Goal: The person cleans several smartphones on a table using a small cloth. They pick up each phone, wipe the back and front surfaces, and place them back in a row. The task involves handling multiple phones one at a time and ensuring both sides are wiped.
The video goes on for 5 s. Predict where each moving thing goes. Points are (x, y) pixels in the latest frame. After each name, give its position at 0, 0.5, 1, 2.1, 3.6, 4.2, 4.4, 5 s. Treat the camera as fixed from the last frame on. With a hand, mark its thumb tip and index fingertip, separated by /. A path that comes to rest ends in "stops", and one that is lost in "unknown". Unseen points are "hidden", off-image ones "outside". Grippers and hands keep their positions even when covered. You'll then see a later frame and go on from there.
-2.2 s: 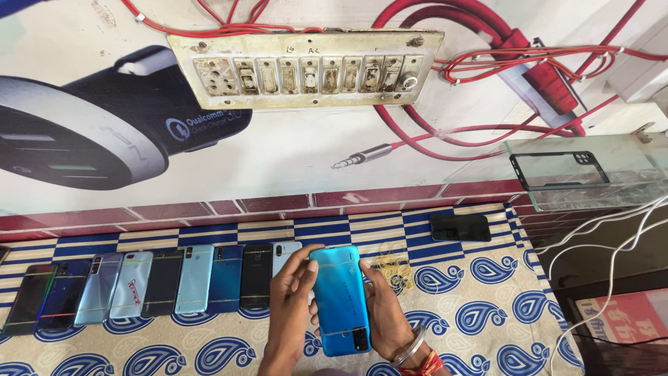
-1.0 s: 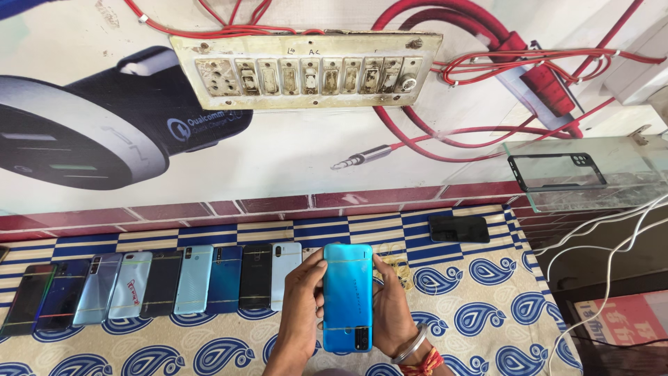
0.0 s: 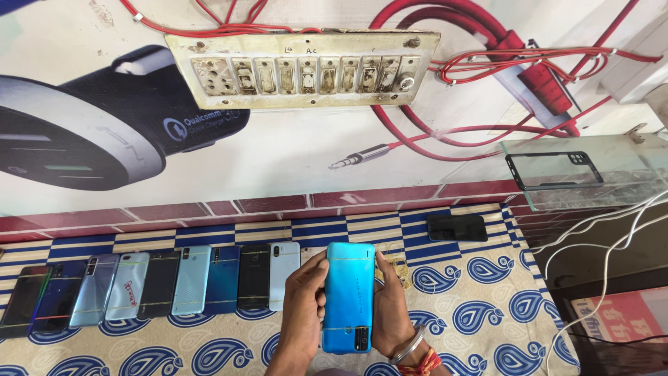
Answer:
turquoise smartphone: (349, 297) (348, 296) (348, 295) (341, 316) (346, 296) (312, 286) (310, 288) (342, 275)
left hand: (329, 262)/(339, 252) (331, 259)/(342, 254) (332, 259)/(340, 254) (329, 278)/(324, 275) (328, 319)/(325, 308) (309, 310)/(303, 310) (307, 311)/(302, 310) (339, 293)/(339, 288)
right hand: (382, 254)/(338, 270) (383, 261)/(342, 271) (382, 261)/(343, 267) (332, 324)/(330, 296) (364, 273)/(362, 272) (339, 312)/(333, 287) (343, 306)/(337, 281) (373, 277)/(367, 268)

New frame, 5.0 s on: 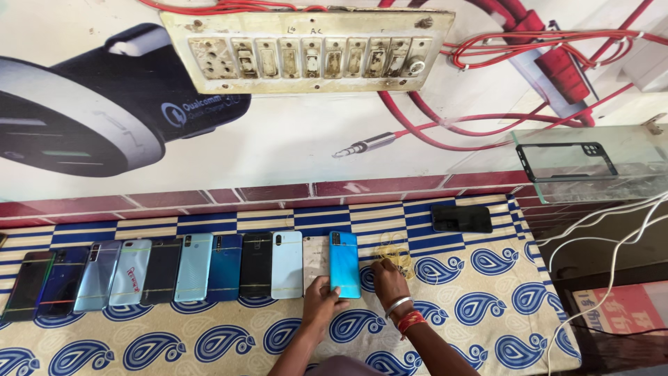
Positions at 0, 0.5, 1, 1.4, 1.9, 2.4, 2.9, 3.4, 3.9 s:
royal blue smartphone with writing: (460, 218) (460, 218) (460, 218) (460, 218) (460, 218) (460, 218) (460, 218) (459, 220) (436, 236)
yellow rubber band: hidden hidden hidden hidden (370, 271) (370, 304) (350, 295) (333, 288) (329, 278)
left hand: (341, 283)/(341, 278) (346, 294)/(349, 265) (353, 294)/(364, 263) (342, 288)/(360, 263) (370, 279)/(369, 266) (372, 304)/(383, 308) (339, 276)/(349, 256) (319, 294)/(332, 282) (326, 284)/(331, 264)
right hand: (375, 267)/(369, 259) (380, 275)/(367, 259) (379, 281)/(359, 254) (375, 269)/(366, 251) (373, 272)/(374, 262) (382, 252)/(384, 249) (386, 261)/(382, 251) (453, 237)/(450, 196) (425, 250)/(444, 224)

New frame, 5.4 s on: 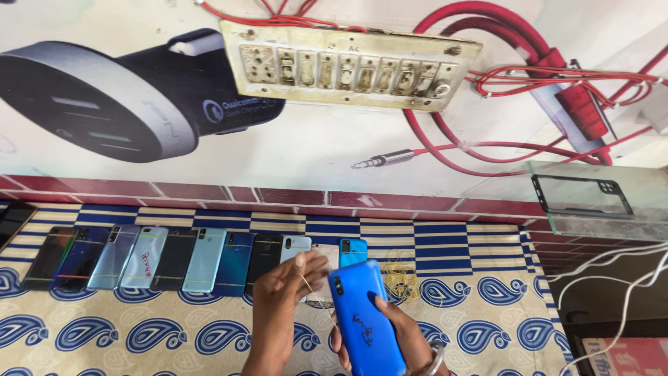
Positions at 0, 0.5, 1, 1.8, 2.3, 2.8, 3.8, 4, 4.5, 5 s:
royal blue smartphone with writing: (366, 319) (347, 340) (347, 314) (357, 312) (353, 325) (353, 325) (353, 319) (356, 319) (366, 321) (369, 324)
yellow rubber band: (311, 287) (325, 283) (340, 279) (351, 284) (340, 305) (341, 303) (346, 280) (348, 278) (365, 290) (367, 294)
left hand: (299, 259)/(315, 259) (349, 297)/(351, 298) (274, 282)/(305, 308) (268, 261)/(314, 252) (304, 263)/(318, 293) (328, 286)/(326, 306) (331, 283)/(335, 288) (336, 280)/(335, 289) (354, 290)/(347, 290) (356, 292)/(357, 288)
right hand: (378, 297)/(337, 317) (337, 325)/(320, 320) (349, 296)/(325, 294) (364, 298)/(345, 300) (355, 320)/(344, 320) (349, 317)/(354, 329) (376, 276)/(330, 298) (383, 276)/(331, 298) (392, 279)/(340, 300) (393, 282)/(341, 309)

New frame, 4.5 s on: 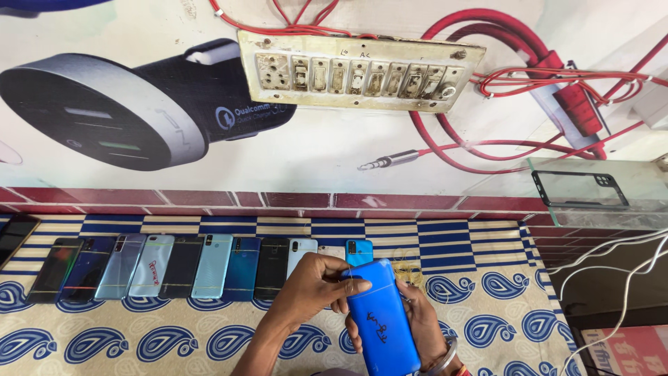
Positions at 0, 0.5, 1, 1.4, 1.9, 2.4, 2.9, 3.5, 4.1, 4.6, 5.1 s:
royal blue smartphone with writing: (381, 319) (384, 321) (388, 319) (393, 333) (385, 338) (378, 335) (384, 325) (396, 319) (383, 304) (378, 300) (374, 292)
yellow rubber band: (376, 289) (379, 293) (378, 290) (367, 305) (372, 301) (378, 297) (383, 293) (397, 285) (386, 272) (380, 269) (377, 262)
left hand: (366, 289)/(358, 290) (369, 291)/(367, 287) (360, 279)/(364, 287) (385, 313)/(376, 300) (389, 319)/(376, 304) (374, 319)/(366, 305) (368, 289)/(375, 274) (380, 292)/(380, 254) (373, 278)/(366, 243) (374, 275)/(362, 242) (364, 264)/(353, 242)
right hand: (402, 277)/(352, 300) (402, 281)/(352, 309) (405, 275)/(355, 307) (391, 290)/(363, 329) (379, 298)/(357, 335) (383, 292)/(344, 326) (408, 288)/(359, 305) (425, 289)/(378, 294) (414, 279)/(384, 274) (383, 294)/(369, 285) (373, 279)/(364, 280)

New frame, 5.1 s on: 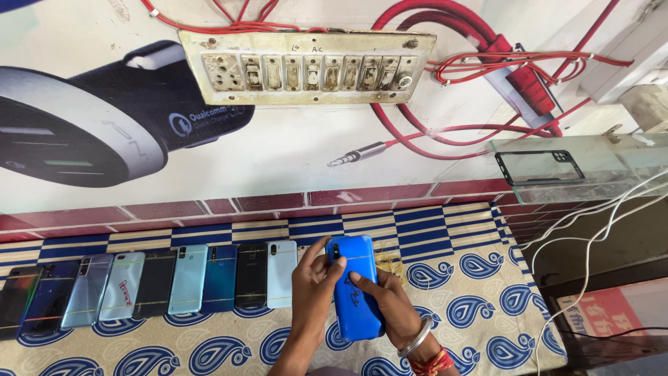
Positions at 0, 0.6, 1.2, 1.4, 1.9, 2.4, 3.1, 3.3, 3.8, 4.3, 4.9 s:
royal blue smartphone with writing: (356, 288) (362, 269) (336, 263) (321, 265) (330, 279) (339, 282) (341, 292) (344, 304) (354, 316) stops
yellow rubber band: (356, 258) (373, 243) (362, 263) (344, 266) (348, 290) (357, 296) (352, 311) (350, 330) (359, 346) (363, 351) (361, 356)
yellow rubber band: hidden hidden hidden hidden hidden hidden (376, 263) (369, 263) (363, 267) (375, 263) (376, 267)
left hand: (343, 261)/(331, 240) (354, 291)/(349, 279) (311, 249)/(310, 246) (300, 249)/(299, 246) (315, 257)/(314, 258) (329, 258)/(327, 259) (336, 263)/(333, 266) (346, 269)/(345, 270) (354, 275)/(355, 280) (359, 278)/(364, 283) (368, 276)/(367, 282)
right hand: (353, 276)/(345, 277) (379, 254)/(369, 258) (379, 270)/(362, 279) (367, 297)/(361, 294) (394, 261)/(388, 242) (391, 267)/(388, 243) (376, 255)/(376, 252) (369, 258)/(370, 259) (362, 269)/(359, 271) (401, 260)/(387, 258) (385, 258)/(371, 241)

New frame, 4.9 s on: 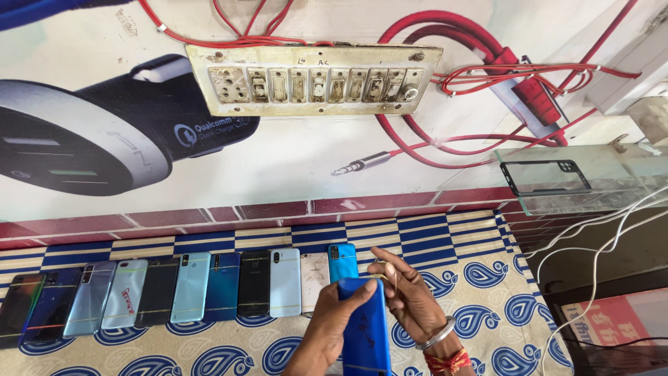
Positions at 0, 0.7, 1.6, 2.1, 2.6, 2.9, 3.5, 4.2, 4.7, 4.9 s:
royal blue smartphone with writing: (363, 328) (346, 313) (353, 278) (360, 283) (358, 283) (363, 282) (357, 273) (315, 263) (330, 262) (335, 265)
yellow rubber band: (365, 368) (340, 342) hidden hidden hidden hidden hidden hidden hidden hidden
yellow rubber band: (380, 276) (356, 265) (364, 246) (362, 265) (364, 265) (368, 261) (358, 261) (315, 244) (331, 251) (338, 256)
left hand: (372, 286)/(371, 291) (359, 277)/(345, 274) (379, 306)/(340, 237) (360, 313)/(344, 245) (364, 304)/(346, 253) (372, 304)/(348, 248) (365, 293)/(341, 245) (342, 265)/(301, 240) (356, 268)/(311, 242) (356, 276)/(316, 242)
right hand: (389, 267)/(375, 249) (356, 277)/(350, 265) (364, 256)/(361, 241) (353, 283)/(349, 264) (355, 277)/(351, 267) (357, 276)/(354, 266) (362, 273)/(368, 283) (411, 262)/(408, 259) (407, 246)/(379, 223) (408, 243)/(366, 228)

